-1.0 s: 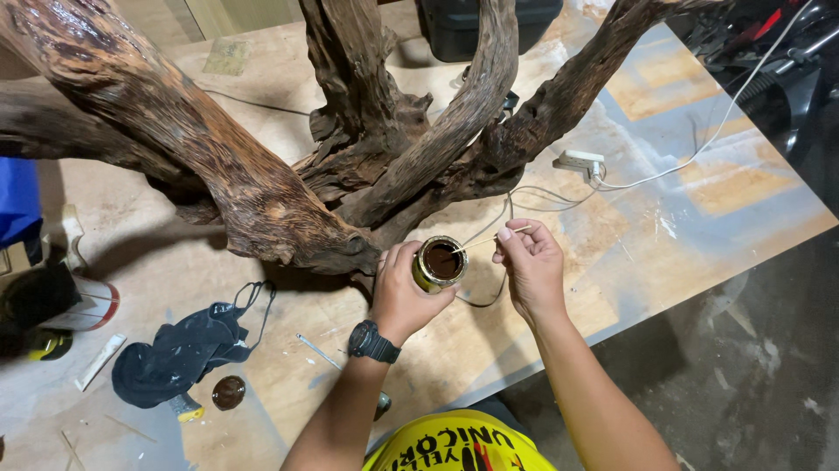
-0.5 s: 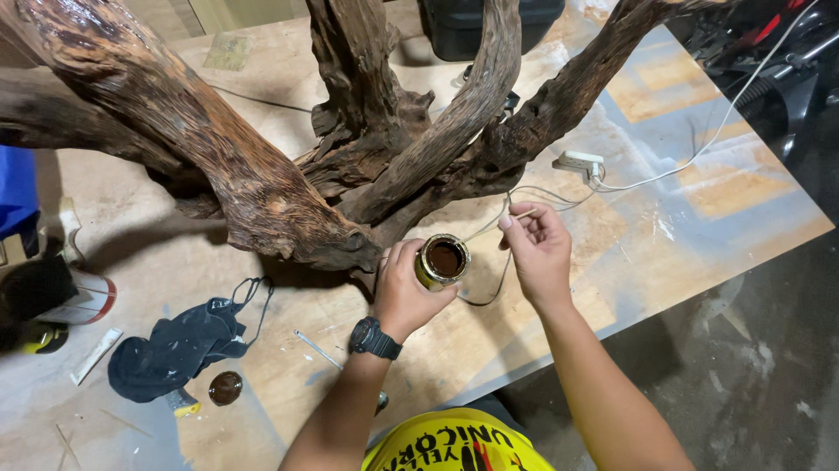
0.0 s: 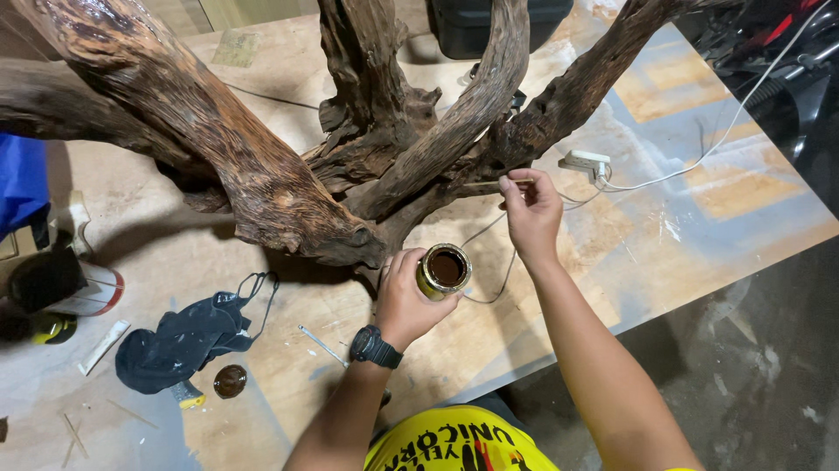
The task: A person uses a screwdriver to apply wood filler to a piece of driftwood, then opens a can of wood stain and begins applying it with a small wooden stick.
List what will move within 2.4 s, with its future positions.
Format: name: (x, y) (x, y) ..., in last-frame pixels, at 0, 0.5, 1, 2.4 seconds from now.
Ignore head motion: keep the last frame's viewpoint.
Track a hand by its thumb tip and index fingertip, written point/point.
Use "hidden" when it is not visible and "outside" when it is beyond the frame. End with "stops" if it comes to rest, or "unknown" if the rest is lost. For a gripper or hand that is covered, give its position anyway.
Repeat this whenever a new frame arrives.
thin wooden stick: (493, 184) (482, 180) (484, 176) (476, 181)
right hand: (505, 179)/(514, 174) (495, 175)/(500, 169) (497, 175)/(501, 169) (490, 179)/(492, 175)

